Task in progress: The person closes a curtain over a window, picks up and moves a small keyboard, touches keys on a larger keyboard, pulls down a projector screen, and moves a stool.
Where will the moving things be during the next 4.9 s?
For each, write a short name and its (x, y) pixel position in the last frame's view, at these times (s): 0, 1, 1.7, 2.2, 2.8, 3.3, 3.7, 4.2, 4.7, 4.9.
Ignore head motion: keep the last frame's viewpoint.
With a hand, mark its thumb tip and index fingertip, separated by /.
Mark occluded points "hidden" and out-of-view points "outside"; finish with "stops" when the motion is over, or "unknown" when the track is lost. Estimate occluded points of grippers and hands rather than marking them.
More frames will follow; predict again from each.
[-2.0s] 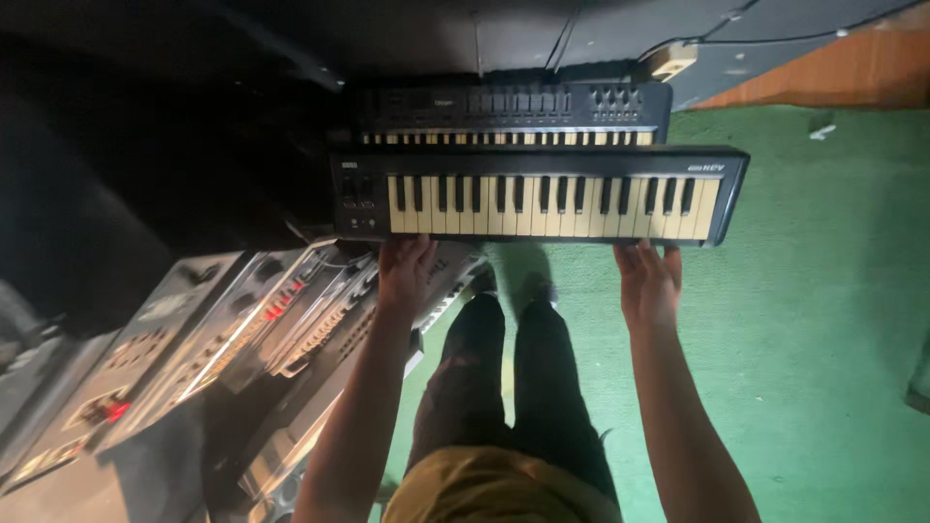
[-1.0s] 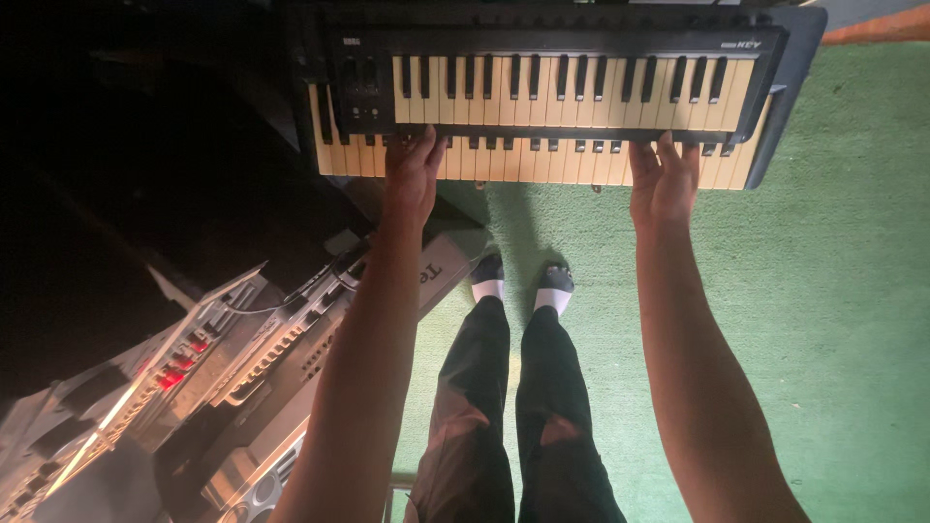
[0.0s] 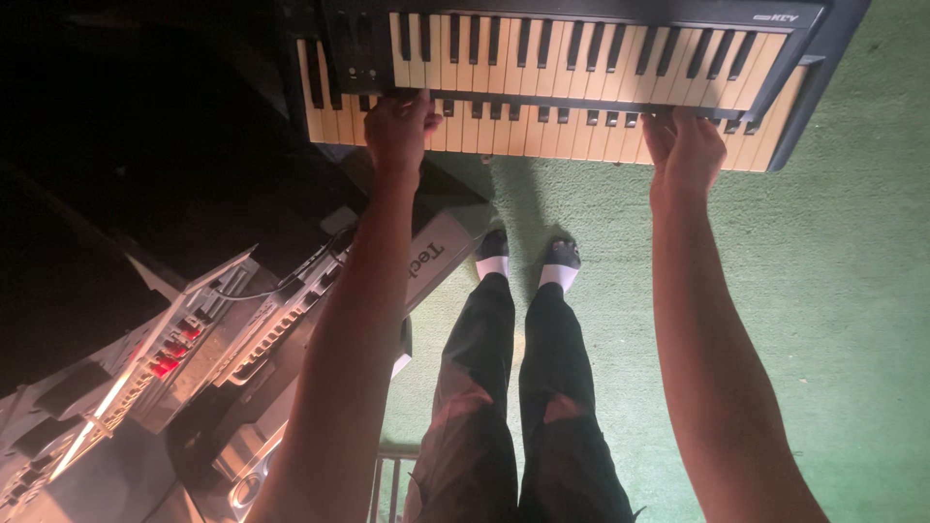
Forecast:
small black Korg microKEY keyboard: (564, 51) (555, 53) (570, 68) stops
left hand: (425, 93)/(428, 103) (402, 90)/(362, 41) (403, 109)/(359, 59) (437, 364)/(346, 287) (474, 297)/(376, 213) (410, 173)/(410, 174) (417, 155)/(414, 154) (406, 155)/(411, 146) (419, 161)/(421, 149) (423, 161)/(431, 157)
right hand: (680, 105)/(674, 102) (617, 122)/(628, 105) (662, 131)/(697, 80) (843, 309)/outside (885, 300)/outside (697, 183)/(682, 178) (664, 175)/(663, 163) (679, 166)/(675, 157) stops

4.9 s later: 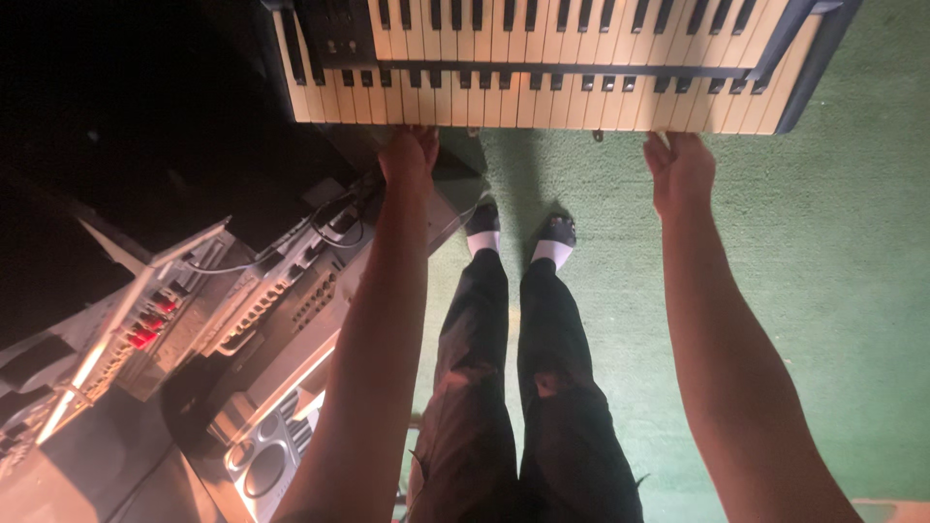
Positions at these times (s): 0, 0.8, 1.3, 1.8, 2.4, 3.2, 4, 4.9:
left hand: (413, 123)/(422, 119) (440, 316)/(331, 203) unknown
right hand: (684, 130)/(678, 122) (867, 304)/outside unknown

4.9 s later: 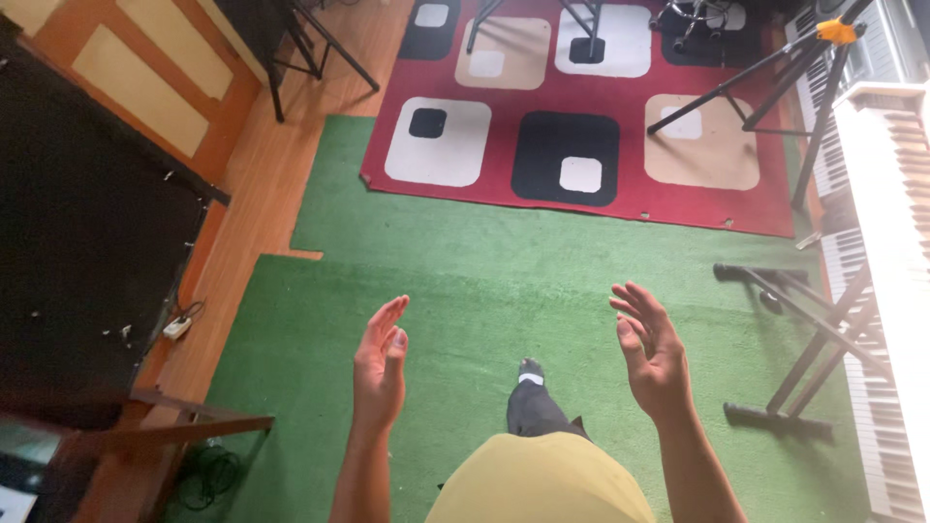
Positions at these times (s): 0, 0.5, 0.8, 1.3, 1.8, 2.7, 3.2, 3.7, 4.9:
left hand: (401, 331)/(399, 301) (453, 205)/(446, 184) (459, 155)/(453, 138) (433, 45)/(434, 36) (448, 5)/(453, 11) outside outside outside outside
right hand: (622, 323)/(630, 283) (658, 197)/(665, 162) (651, 155)/(656, 128) (597, 75)/(610, 55) (586, 17)/(584, 22) outside outside outside outside

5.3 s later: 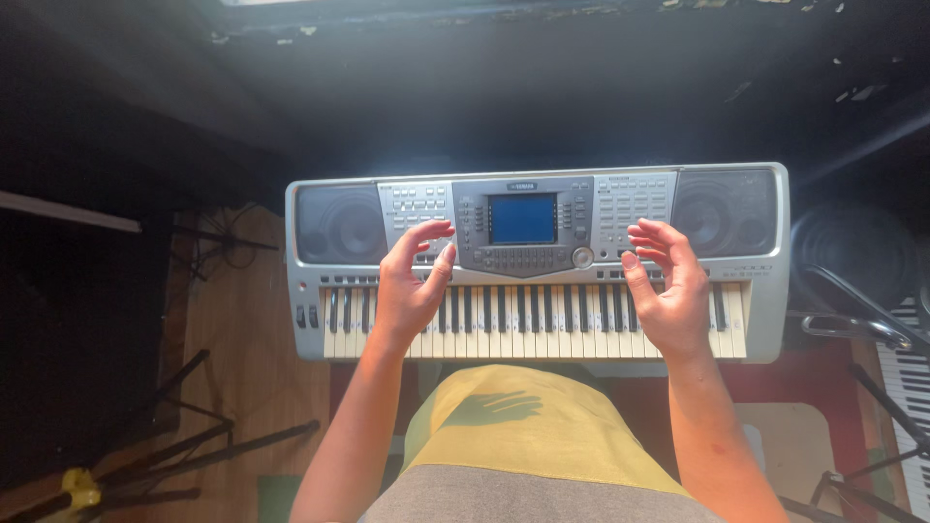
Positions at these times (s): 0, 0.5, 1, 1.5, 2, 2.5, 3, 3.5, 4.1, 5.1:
left hand: (451, 247)/(447, 223) (449, 167)/(439, 143) (451, 113)/(438, 88) outside outside unknown
right hand: (625, 256)/(641, 223) (613, 172)/(625, 139) (608, 122)/(617, 85) outside unknown

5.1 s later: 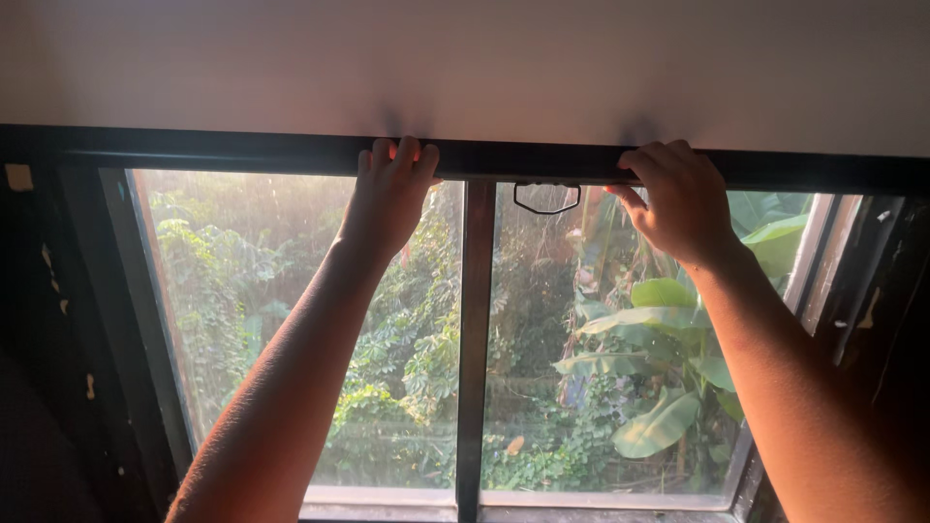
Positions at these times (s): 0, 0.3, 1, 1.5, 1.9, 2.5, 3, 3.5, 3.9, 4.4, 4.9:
white pull-down projector screen with black bottom bar: (487, 87) (476, 143) (472, 285) (471, 364) (466, 401) (460, 442) (458, 479) (458, 492) (459, 510) outside outside
left hand: (435, 179)/(426, 159) (432, 224)/(426, 201) (429, 341)/(421, 320) (427, 428)/(421, 406) (425, 471)/(419, 447) outside/(415, 506) outside outside outside outside outside
right hand: (607, 189)/(627, 167) (608, 241)/(626, 219) (602, 354)/(618, 337) (592, 436)/(606, 419) (584, 477)/(595, 457) outside/(580, 513) outside outside outside outside outside

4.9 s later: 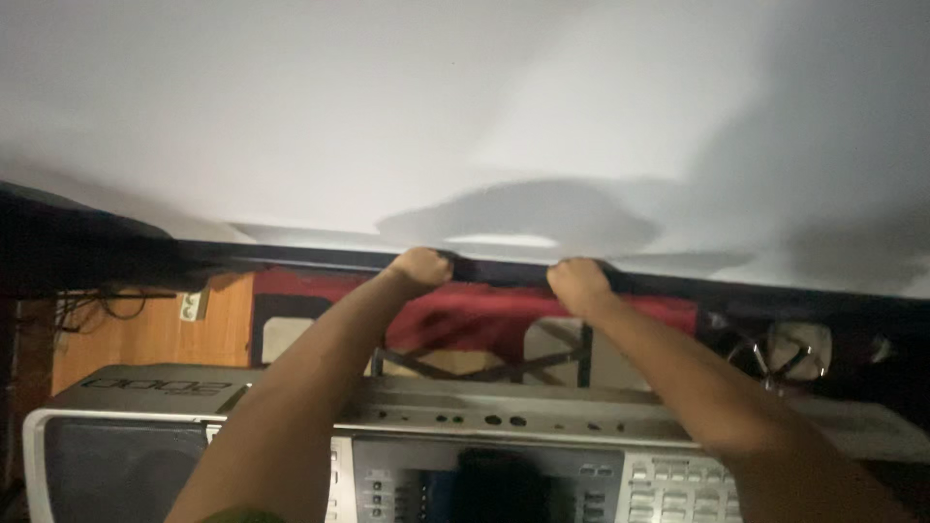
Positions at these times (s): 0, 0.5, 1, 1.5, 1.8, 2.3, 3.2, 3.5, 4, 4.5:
left hand: (435, 275)/(427, 277) (437, 279)/(433, 279) (460, 268)/(448, 245) (441, 324)/(409, 246) outside unknown
right hand: (565, 285)/(564, 283) (567, 292)/(565, 282) (557, 274)/(564, 227) (585, 323)/(596, 263) outside/(653, 455) unknown

